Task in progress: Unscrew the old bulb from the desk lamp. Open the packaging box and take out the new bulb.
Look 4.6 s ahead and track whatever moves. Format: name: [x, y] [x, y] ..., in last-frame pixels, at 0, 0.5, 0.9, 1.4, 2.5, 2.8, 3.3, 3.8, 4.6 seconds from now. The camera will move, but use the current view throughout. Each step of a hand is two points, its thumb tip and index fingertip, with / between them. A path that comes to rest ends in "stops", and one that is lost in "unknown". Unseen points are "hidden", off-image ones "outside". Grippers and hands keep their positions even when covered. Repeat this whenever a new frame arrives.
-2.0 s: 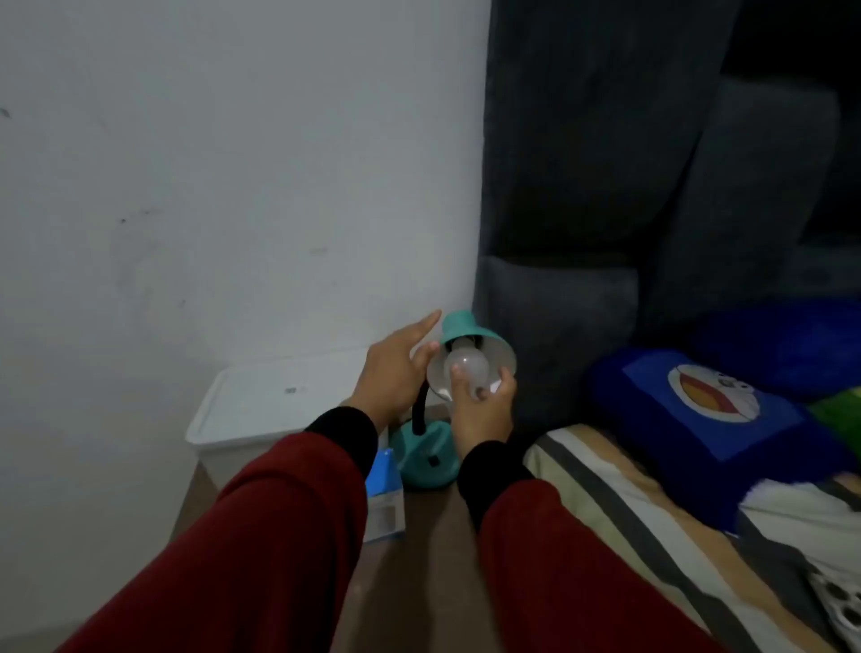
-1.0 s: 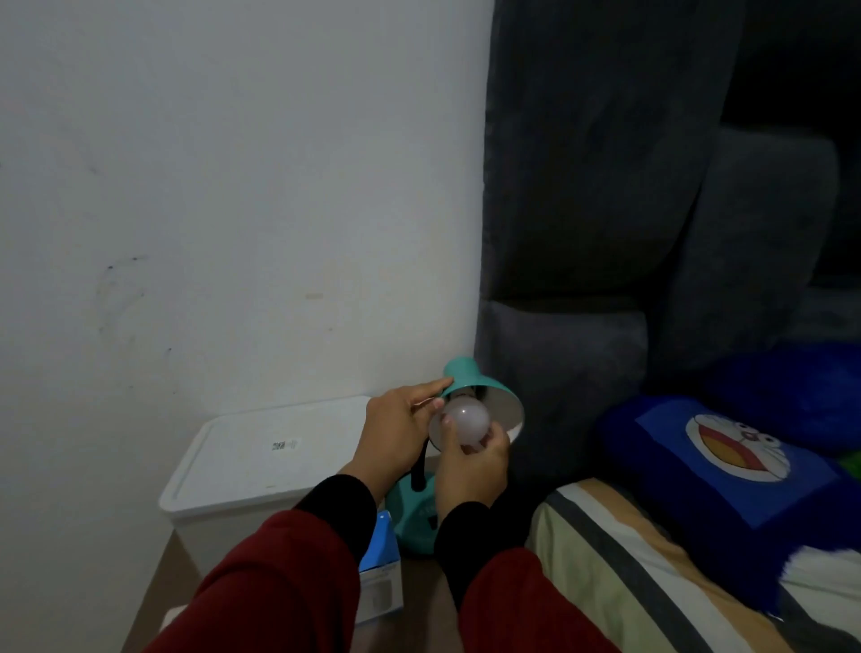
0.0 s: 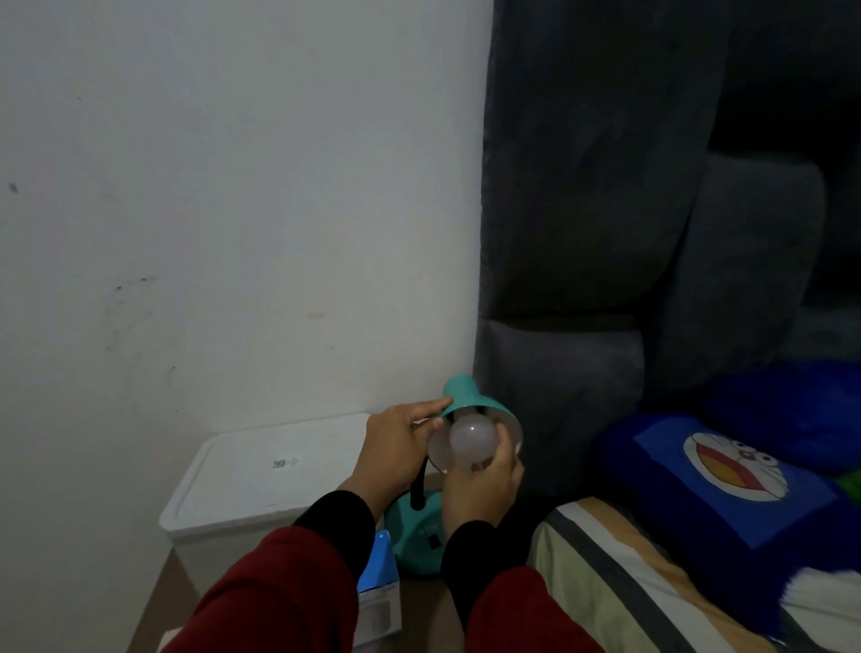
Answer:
white light bulb: [472, 436] [472, 438] [473, 438] [476, 437] [477, 437] [477, 439] [478, 442] [487, 473] [449, 627]
left hand: [436, 416]/[446, 392] [436, 415]/[446, 393] [436, 416]/[448, 392] [439, 416]/[450, 392] [441, 418]/[451, 396] [441, 420]/[452, 397] [443, 417]/[452, 393] [439, 437]/[428, 388] [373, 598]/[356, 551]
right hand: [452, 448]/[497, 421] [449, 446]/[496, 422] [446, 442]/[497, 428] [449, 435]/[502, 420] [453, 432]/[501, 415] [452, 451]/[493, 417] [461, 454]/[491, 419] [454, 491]/[491, 449] outside/[452, 588]

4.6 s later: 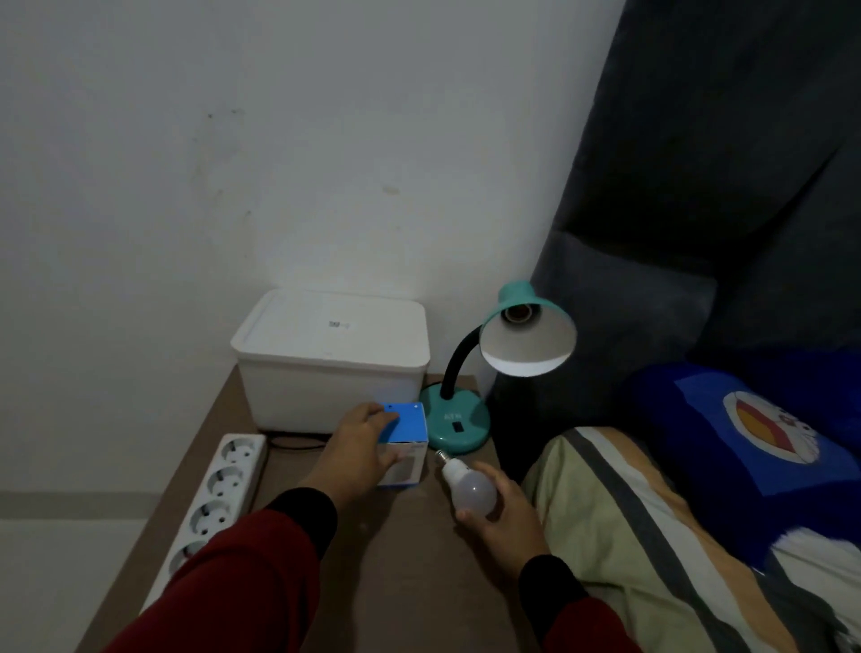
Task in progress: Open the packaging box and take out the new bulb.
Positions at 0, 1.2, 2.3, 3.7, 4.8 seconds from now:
white light bulb: hidden hidden [405, 428] [466, 404] [456, 406]
left hand: [405, 449]/[395, 411] [384, 438]/[377, 408] [398, 440]/[392, 360] [393, 435]/[407, 379] [397, 434]/[399, 411]
right hand: [456, 515]/[473, 461] [409, 456]/[432, 414] [395, 436]/[411, 407] [479, 404]/[477, 378] [467, 405]/[468, 380]

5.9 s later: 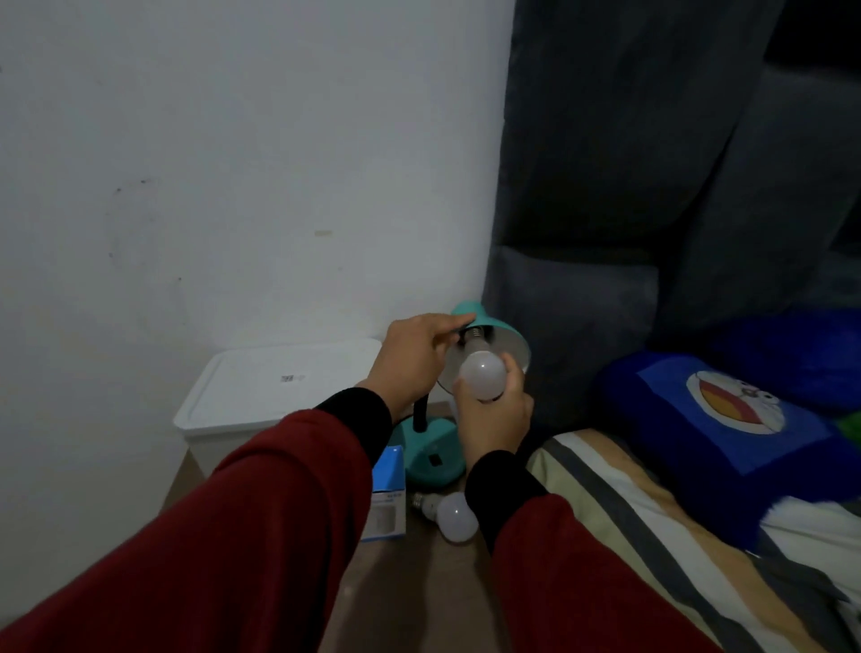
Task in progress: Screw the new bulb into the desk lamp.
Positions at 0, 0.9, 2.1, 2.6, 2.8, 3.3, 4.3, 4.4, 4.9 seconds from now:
white light bulb: [482, 372] [470, 359] [478, 356] [477, 357] [476, 354] [481, 352] [479, 359] stops
left hand: [446, 334]/[465, 314] [444, 329]/[465, 312] [443, 326]/[468, 311] [444, 326]/[468, 312] [443, 326]/[466, 311] [440, 327]/[466, 311] [446, 328]/[467, 312] [448, 329]/[468, 313] [449, 330]/[455, 286]
right hand: [459, 377]/[503, 348] [446, 360]/[498, 351] [459, 351]/[508, 358] [462, 343]/[498, 360] [487, 345]/[481, 368] [477, 348]/[499, 359] [465, 347]/[502, 352] [468, 343]/[489, 351] [459, 373]/[497, 367]

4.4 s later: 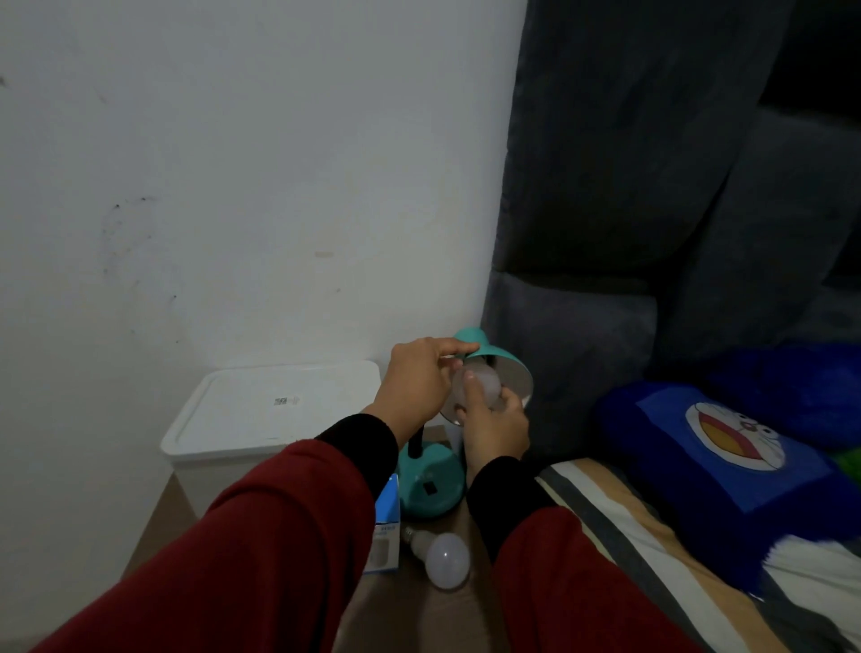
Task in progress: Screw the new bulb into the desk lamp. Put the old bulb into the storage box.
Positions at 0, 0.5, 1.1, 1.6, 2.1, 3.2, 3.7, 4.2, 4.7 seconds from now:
white storage box lid: [278, 405] [278, 405] [278, 405] [278, 405] [281, 404] outside outside outside outside
left hand: [448, 357]/[469, 341] [449, 359]/[456, 314] [322, 426]/[309, 405] [229, 469]/[205, 407] [246, 454]/[201, 401] outside outside outside [278, 619]/[242, 609]
right hand: [469, 372]/[489, 379] [458, 402]/[496, 396] [424, 472]/[456, 451] [318, 470]/[335, 402] [326, 449]/[348, 408] outside/[398, 632] outside outside [423, 596]/[435, 531]

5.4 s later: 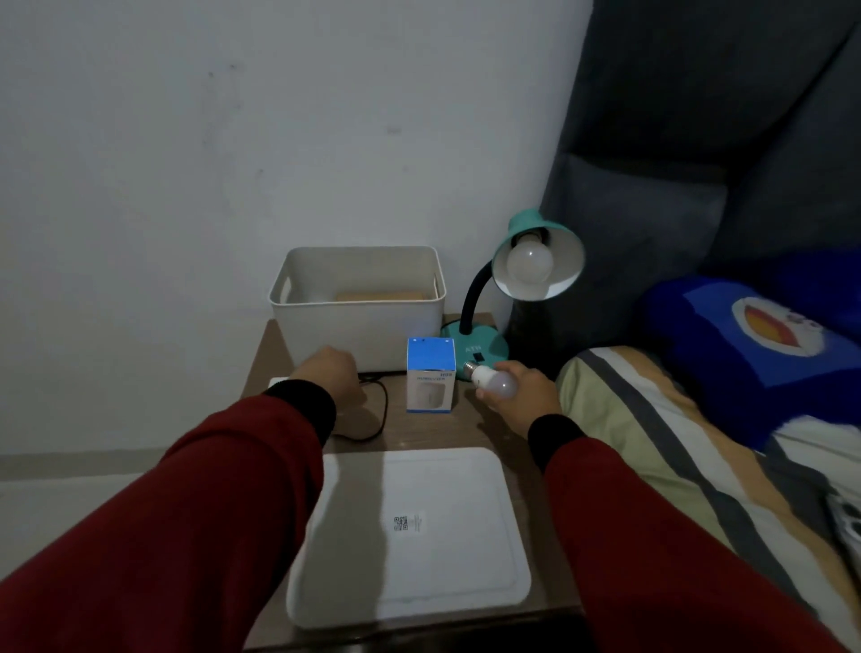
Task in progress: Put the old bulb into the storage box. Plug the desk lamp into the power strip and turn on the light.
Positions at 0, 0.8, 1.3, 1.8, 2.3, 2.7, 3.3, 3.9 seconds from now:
white light bulb: [495, 381] [398, 265] [385, 292] stops
white storage box lid: [408, 532] [408, 532] [408, 532] [408, 532] [408, 532] [408, 532] [404, 529] [377, 404]
left hand: [363, 391]/[342, 379] [328, 270]/[317, 262] [339, 296]/[325, 292] [329, 271]/[323, 264] [310, 321]/[293, 308] [350, 482]/[316, 454] [377, 574]/[328, 511] [337, 448]/[285, 415]
right hand: [474, 394]/[493, 368] [384, 273]/[395, 256] [376, 304]/[382, 285] [392, 281]/[413, 270] [414, 333]/[442, 321] [436, 491]/[460, 441] [454, 572]/[490, 510] [432, 439]/[475, 400]

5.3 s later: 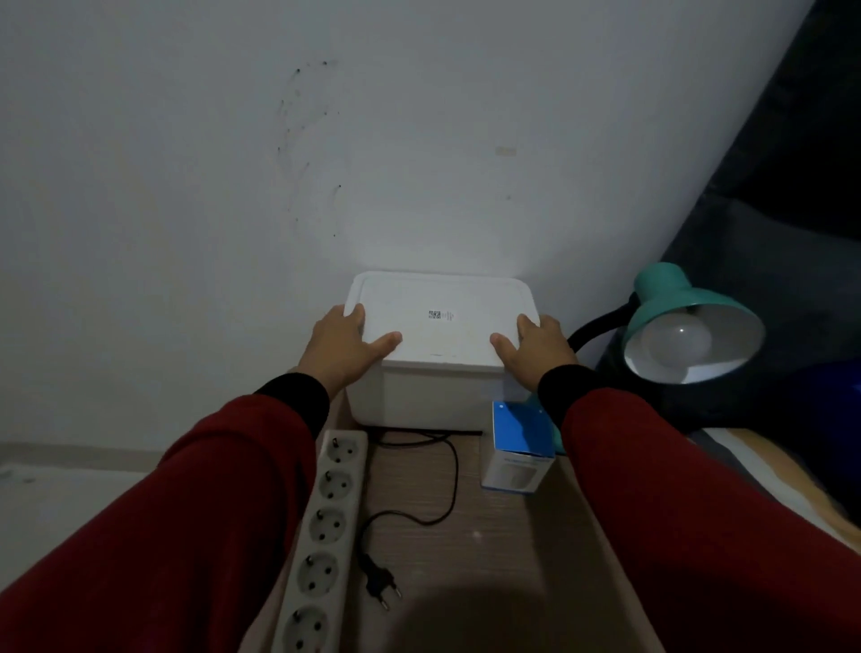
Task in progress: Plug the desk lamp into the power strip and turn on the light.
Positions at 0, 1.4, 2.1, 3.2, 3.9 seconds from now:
white storage box lid: [440, 318] [434, 334] stops
black lamp plug with cord: [378, 580] [368, 575] [350, 542] [311, 575] [313, 578]
left hand: [398, 332]/[360, 313] [295, 600]/[294, 550] [295, 598]/[294, 548] [296, 596]/[295, 545] [295, 596]/[281, 579]
right hand: [492, 333]/[518, 328] [355, 591]/[382, 534] [346, 557]/[343, 485] [307, 575]/[320, 553] [376, 591]/[382, 525]

